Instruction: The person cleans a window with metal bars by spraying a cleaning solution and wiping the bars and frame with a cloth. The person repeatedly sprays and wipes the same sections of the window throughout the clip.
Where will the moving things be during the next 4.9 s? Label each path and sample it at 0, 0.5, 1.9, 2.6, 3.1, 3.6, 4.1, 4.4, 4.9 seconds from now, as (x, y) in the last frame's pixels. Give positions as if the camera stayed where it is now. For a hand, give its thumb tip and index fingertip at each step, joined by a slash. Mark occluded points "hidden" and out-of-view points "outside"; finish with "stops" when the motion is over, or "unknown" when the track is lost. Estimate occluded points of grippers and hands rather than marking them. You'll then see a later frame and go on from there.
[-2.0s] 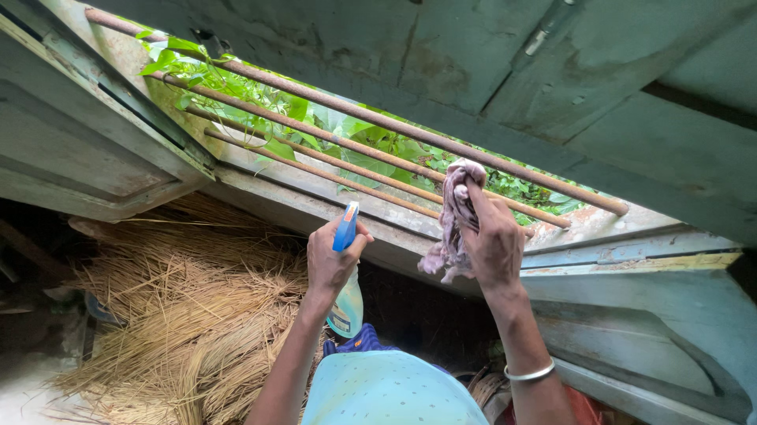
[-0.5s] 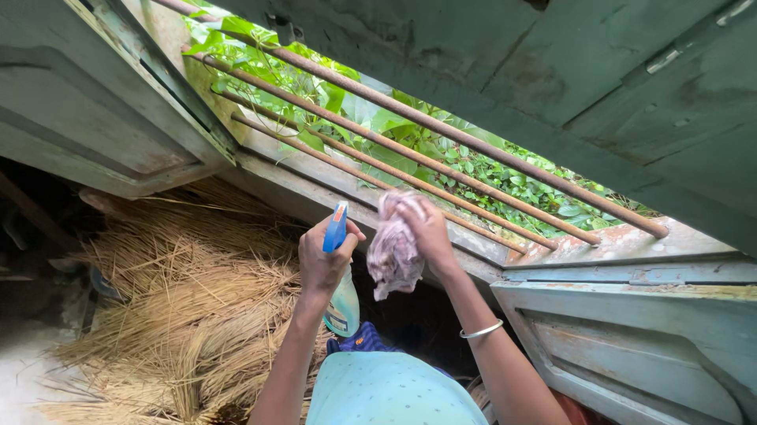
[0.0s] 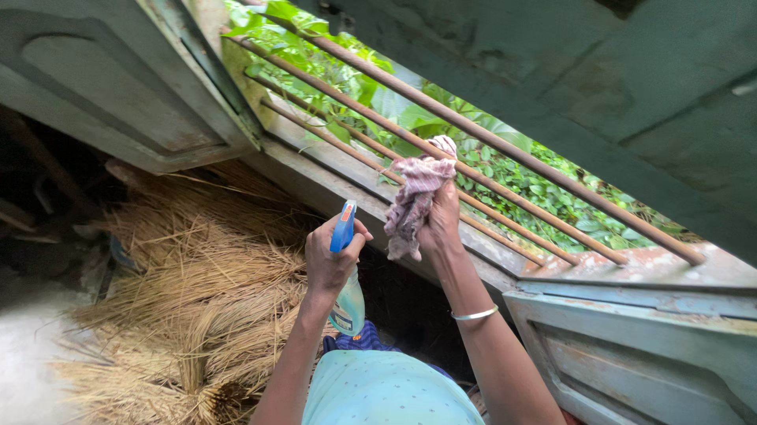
spray bottle with blue nozzle: (345, 277) (307, 283) (390, 276) (357, 279) (344, 280) (353, 277) (377, 281) (362, 280) (347, 281)
pink cloth: (416, 198) (291, 187) (501, 271) (419, 220) (361, 218) (427, 268) (476, 242) (434, 223) (364, 220)
left hand: (358, 234)/(365, 236) (312, 239)/(315, 237) (412, 238)/(417, 240) (374, 234)/(376, 237) (358, 234)/(360, 237) (369, 235)/(374, 238) (400, 238)/(402, 243) (378, 237)/(383, 240) (359, 236)/(366, 237)
right hand: (447, 168)/(426, 164) (297, 173)/(297, 173) (521, 248)/(560, 246) (419, 199)/(451, 179) (359, 212)/(351, 185) (440, 240)/(429, 248) (475, 241)/(496, 226) (426, 212)/(447, 193) (369, 214)/(357, 190)

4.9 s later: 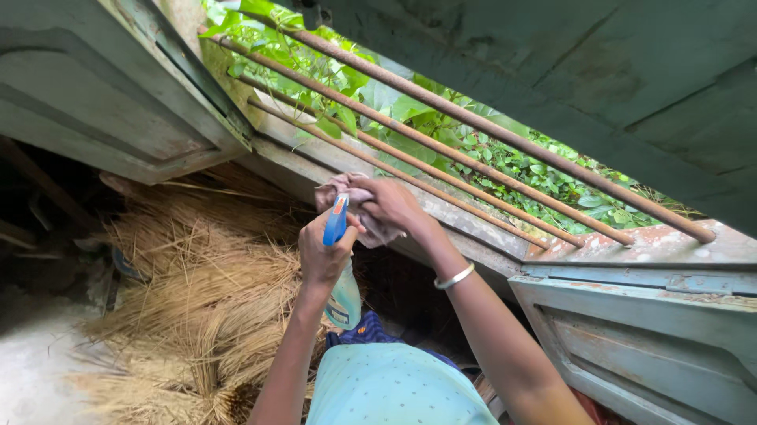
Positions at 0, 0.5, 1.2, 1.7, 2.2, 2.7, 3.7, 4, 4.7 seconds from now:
spray bottle with blue nozzle: (342, 273) (363, 268) (395, 276) (389, 279) (389, 278) (391, 276) (370, 279) (366, 277) (387, 270)
pink cloth: (358, 209) (442, 249) (485, 289) (487, 263) (497, 291) (463, 280) (456, 250) (389, 222) (577, 272)
left hand: (351, 226)/(358, 226) (382, 226)/(387, 228) (419, 236)/(425, 240) (409, 238)/(415, 240) (409, 236)/(416, 240) (408, 237)/(416, 240) (383, 237)/(392, 238) (379, 233)/(388, 234) (405, 230)/(413, 233)
right hand: (363, 203)/(349, 178) (460, 225)/(454, 210) (521, 253)/(503, 246) (503, 258)/(502, 242) (518, 275)/(507, 249) (471, 264)/(480, 246) (450, 233)/(483, 216) (391, 220)/(389, 190) (605, 264)/(616, 248)

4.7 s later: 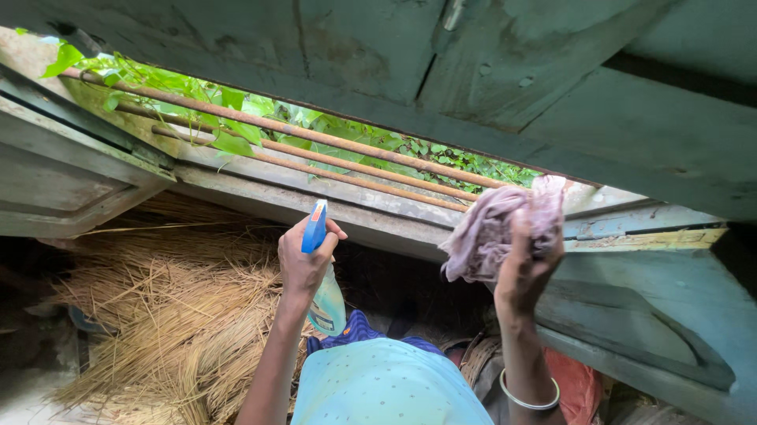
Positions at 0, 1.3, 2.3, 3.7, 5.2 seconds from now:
spray bottle with blue nozzle: (324, 279) (268, 291) (316, 280) (232, 290) (234, 255)
pink cloth: (497, 230) (250, 185) (469, 277) (417, 264) (406, 213)
left hand: (331, 234)/(341, 235) (259, 241)/(264, 232) (288, 233)/(274, 214) (220, 208)/(230, 217) (219, 175)/(233, 180)
right hand: (517, 216)/(525, 198) (252, 194)/(239, 152) (485, 220)/(469, 237) (439, 200)/(419, 212) (448, 145)/(470, 120)

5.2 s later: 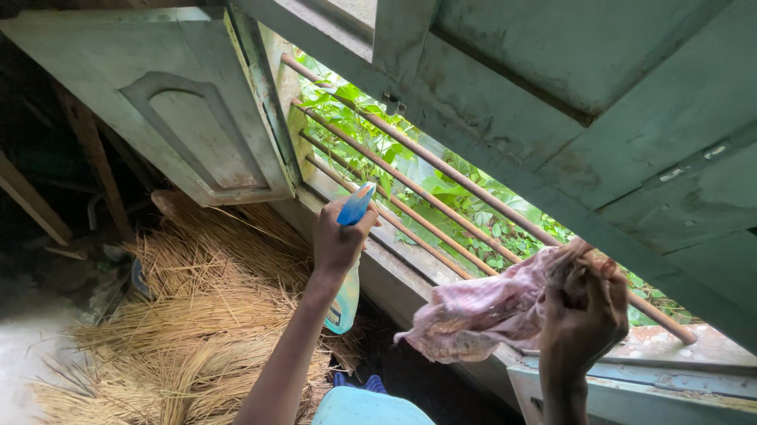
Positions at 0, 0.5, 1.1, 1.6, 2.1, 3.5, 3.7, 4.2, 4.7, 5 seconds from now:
spray bottle with blue nozzle: (347, 269) (352, 259) (338, 259) (333, 259) (312, 268) (312, 278) (312, 280) (297, 281) stops
pink cloth: (491, 307) (491, 270) (421, 223) (389, 210) (365, 187) (441, 263) (433, 260) (390, 245) (370, 238) (353, 224)
leafy green vine: (337, 109) (337, 109) (337, 109) (337, 109) (337, 109) (337, 109) (337, 109) (337, 109) (337, 109) (345, 128)
left hand: (372, 209)/(376, 217) (374, 203)/(382, 210) (355, 203)/(362, 209) (346, 201)/(354, 206) (324, 207)/(328, 211) (321, 221)/(329, 226) (322, 222)/(330, 226) (307, 226)/(313, 228) stops
right hand: (551, 272)/(579, 261) (522, 230)/(534, 224) (433, 180)/(436, 152) (392, 151)/(391, 130) (384, 146)/(376, 125) (463, 257)/(473, 230) (452, 238)/(457, 217) (396, 191)/(402, 186) (365, 170)/(399, 147) (357, 150)/(363, 152)

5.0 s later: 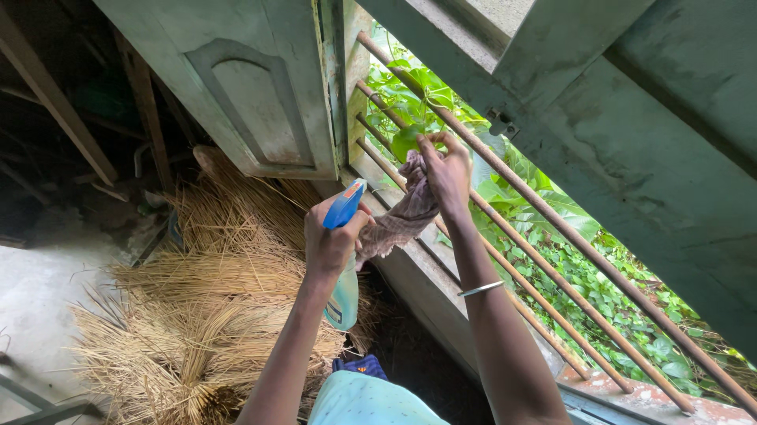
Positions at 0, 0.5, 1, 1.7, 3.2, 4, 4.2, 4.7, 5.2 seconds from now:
spray bottle with blue nozzle: (344, 268) (344, 265) (352, 267) (350, 265) (321, 277) (334, 281) (307, 291) (294, 290) (326, 265)
pink cloth: (402, 215) (435, 240) (465, 268) (447, 259) (395, 232) (388, 200) (366, 163) (382, 174) (402, 252)
leafy green vine: (414, 112) (441, 142) (453, 153) (450, 153) (393, 99) (393, 99) (394, 91) stops
left hand: (365, 213)/(369, 215) (363, 211)/(370, 212) (372, 212)/(379, 214) (368, 211)/(376, 214) (337, 226)/(343, 226) (352, 231)/(358, 231) (318, 238)/(327, 236) (303, 234)/(311, 231) (347, 213)/(352, 217)
right hand: (423, 139)/(426, 141) (462, 173)/(461, 189) (472, 191)/(477, 197) (471, 191)/(474, 193) (446, 191)/(431, 204) (412, 146)/(405, 145) (399, 119)/(389, 115) (398, 117)/(400, 124) (420, 215)/(429, 217)

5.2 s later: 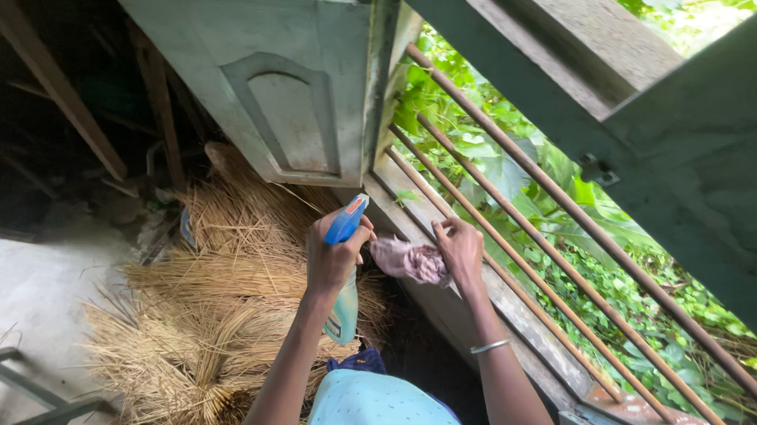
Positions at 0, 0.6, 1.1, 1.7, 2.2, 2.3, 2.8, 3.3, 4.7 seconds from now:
spray bottle with blue nozzle: (343, 281) (346, 281) (351, 277) (394, 280) (363, 291) (363, 288) (370, 299) (407, 336) (455, 336)
pink cloth: (414, 260) (397, 198) (429, 222) (444, 248) (379, 186) (390, 202) (465, 400) (509, 397) (674, 376)
leafy green vine: (416, 100) (417, 94) (465, 139) (462, 133) (429, 96) stops
left hand: (365, 228)/(370, 231) (368, 230)/(375, 231) (373, 225)/(380, 226) (428, 230)/(432, 232) (384, 238)/(391, 238) (382, 237)/(390, 237) (397, 252)/(403, 254) (445, 289)/(446, 294) (496, 288)/(499, 291)
right hand: (434, 223)/(443, 224) (408, 93)/(433, 98) (486, 159)/(470, 174) (467, 145)/(455, 163) (406, 120)/(432, 116) (420, 148)/(446, 141) (466, 390)/(476, 397) (545, 405)/(535, 393) (685, 382)/outside

